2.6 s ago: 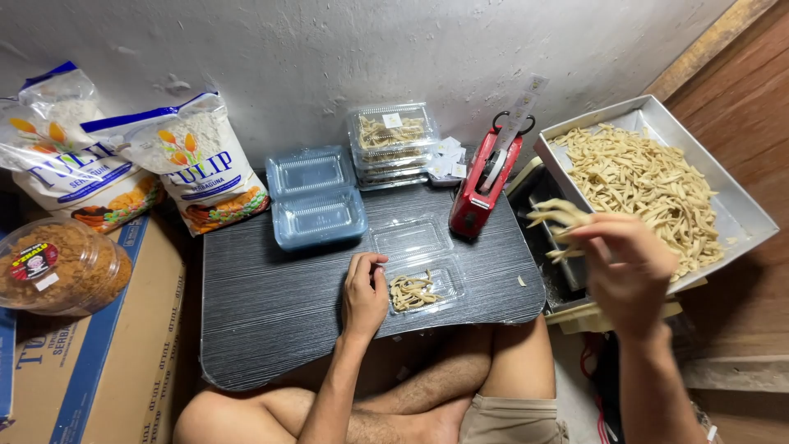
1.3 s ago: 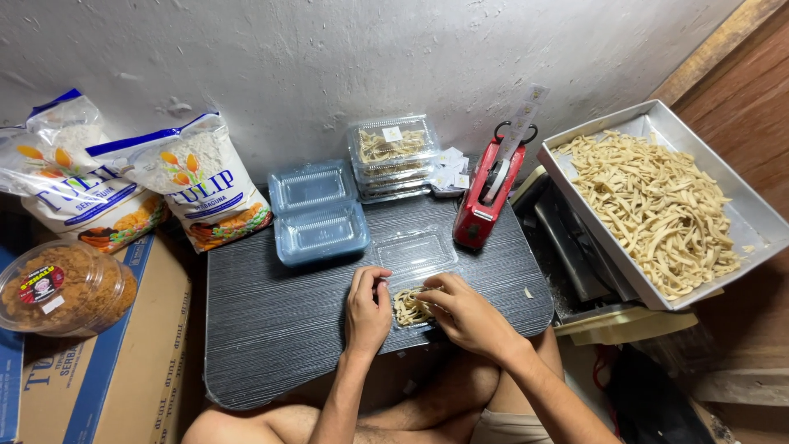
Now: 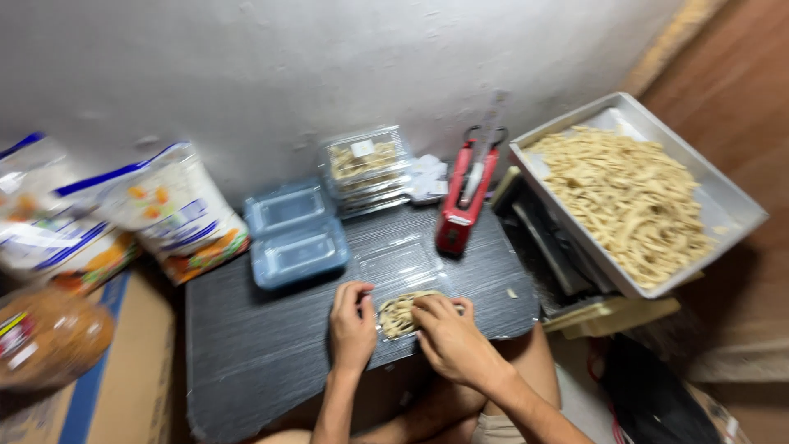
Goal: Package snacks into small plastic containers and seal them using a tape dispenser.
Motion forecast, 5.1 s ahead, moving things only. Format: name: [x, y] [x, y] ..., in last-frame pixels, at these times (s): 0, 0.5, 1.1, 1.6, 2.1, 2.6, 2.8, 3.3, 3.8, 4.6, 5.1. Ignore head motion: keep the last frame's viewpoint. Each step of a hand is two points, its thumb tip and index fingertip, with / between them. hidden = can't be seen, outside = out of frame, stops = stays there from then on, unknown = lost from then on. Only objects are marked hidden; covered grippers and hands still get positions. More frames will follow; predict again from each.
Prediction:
bunch of pale snack sticks: hidden hidden [643, 234] [714, 173] [481, 271] [440, 302] [438, 301] [415, 306] [424, 309] hidden hidden
right hand: [419, 336]/[410, 313] [638, 231]/[632, 214] [644, 239]/[636, 239] [725, 188]/[723, 181] [492, 290]/[488, 278] [448, 308]/[448, 304] [446, 305]/[446, 302] [425, 313]/[417, 314] [471, 322]/[469, 312] [463, 321]/[474, 300] [460, 320]/[463, 297]

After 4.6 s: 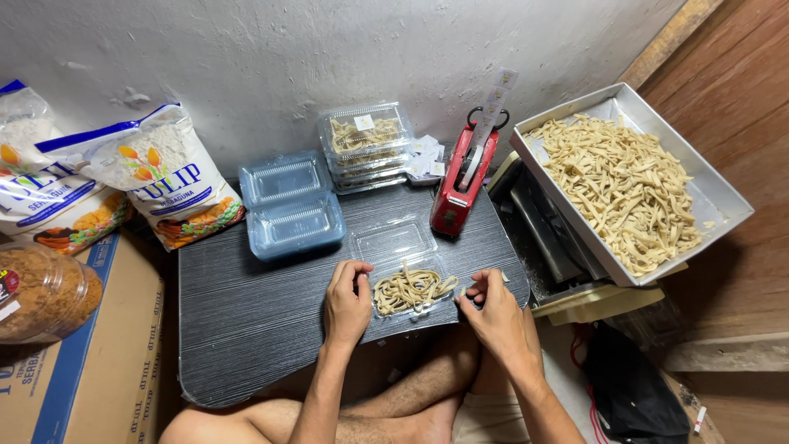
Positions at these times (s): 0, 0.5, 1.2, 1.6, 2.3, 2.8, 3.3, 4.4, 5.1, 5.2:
clear plastic clamshell container: [404, 277] [405, 278] [403, 281] [403, 281] [401, 278] [401, 277] [404, 276] [401, 279] [404, 293] [403, 295]
left hand: [360, 276]/[369, 272] [360, 277]/[370, 274] [359, 280]/[370, 276] [360, 280]/[370, 276] [363, 278]/[371, 275] [361, 277]/[365, 272] [359, 277]/[358, 267] stops
right hand: [463, 301]/[475, 281] [459, 301]/[463, 279] [443, 291]/[439, 283] [418, 307]/[419, 280] [407, 310]/[406, 291] [403, 305]/[403, 299] [435, 261]/[438, 244] [444, 264]/[439, 246] [436, 275]/[441, 243] [437, 273]/[441, 242]

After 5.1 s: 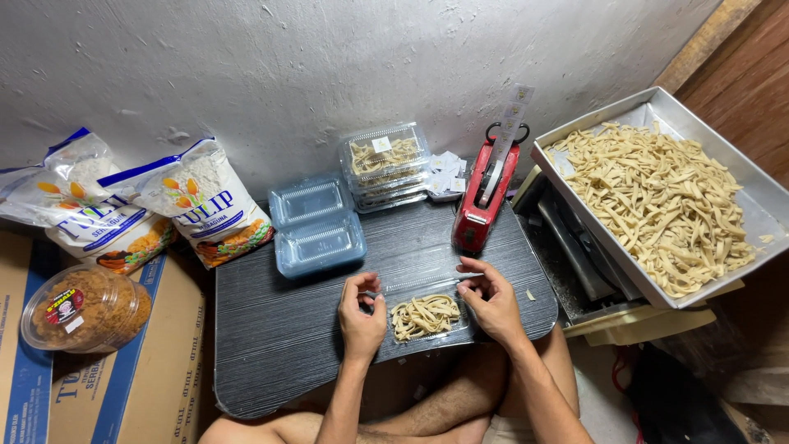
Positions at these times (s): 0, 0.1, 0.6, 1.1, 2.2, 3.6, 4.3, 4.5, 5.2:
left hand: [380, 297]/[375, 277] [380, 297]/[377, 278] [374, 297]/[381, 280] [363, 295]/[381, 288] [381, 316]/[394, 296] [410, 309]/[405, 292] stops
right hand: [458, 290]/[462, 257] [459, 287]/[463, 256] [465, 286]/[458, 272] [481, 277]/[461, 272] [448, 303]/[454, 282] [473, 216]/[475, 218] [476, 206]/[477, 219] [475, 209]/[473, 221] [472, 221]/[474, 226]

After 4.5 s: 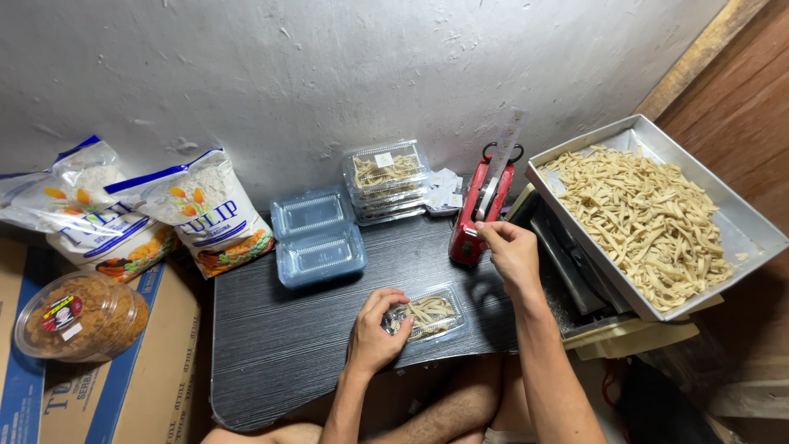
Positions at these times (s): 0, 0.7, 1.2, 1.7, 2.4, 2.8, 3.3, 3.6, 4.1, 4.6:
piece of clear tape: [478, 222] [472, 233] [471, 237] [470, 231] [471, 231] [472, 242] [471, 247] [470, 248] [470, 249] [476, 243]
right hand: [476, 222]/[475, 234] [473, 234]/[475, 239] [471, 240]/[474, 243] [467, 238]/[475, 234] [468, 240]/[477, 231] [469, 247]/[478, 241] [468, 249]/[473, 248] [469, 249]/[471, 249] [471, 253]/[470, 249] [476, 245]/[471, 250]

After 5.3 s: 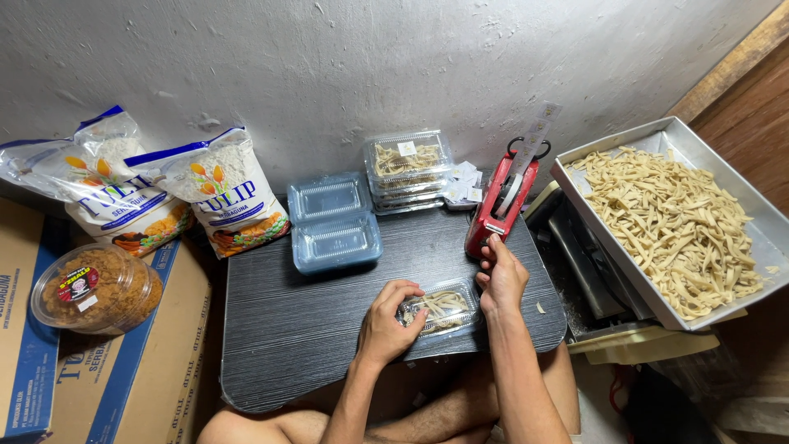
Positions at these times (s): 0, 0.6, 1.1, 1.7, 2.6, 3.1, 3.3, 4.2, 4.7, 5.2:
piece of clear tape: [493, 234] [488, 236] [486, 261] [456, 338] [452, 344] [450, 346] [450, 345] [450, 340] stops
right hand: [493, 235]/[489, 243] [484, 236]/[481, 245] [488, 267]/[483, 267] [455, 344]/[455, 348] [453, 343]/[456, 353] [452, 344]/[456, 353] [452, 343]/[457, 353] [452, 338]/[454, 358] [450, 338]/[448, 353] [449, 336]/[447, 352]

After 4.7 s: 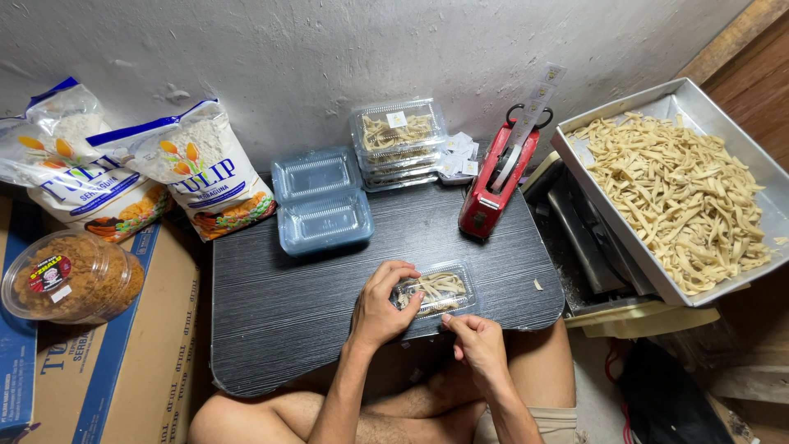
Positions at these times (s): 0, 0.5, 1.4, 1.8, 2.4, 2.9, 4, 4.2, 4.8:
right hand: [444, 315]/[443, 331] [443, 314]/[441, 330] [442, 315]/[440, 328] [437, 321]/[439, 326] [443, 321]/[441, 323] [443, 318]/[447, 320] [455, 352]/[447, 324] [455, 348]/[444, 322] [441, 318]/[444, 327]

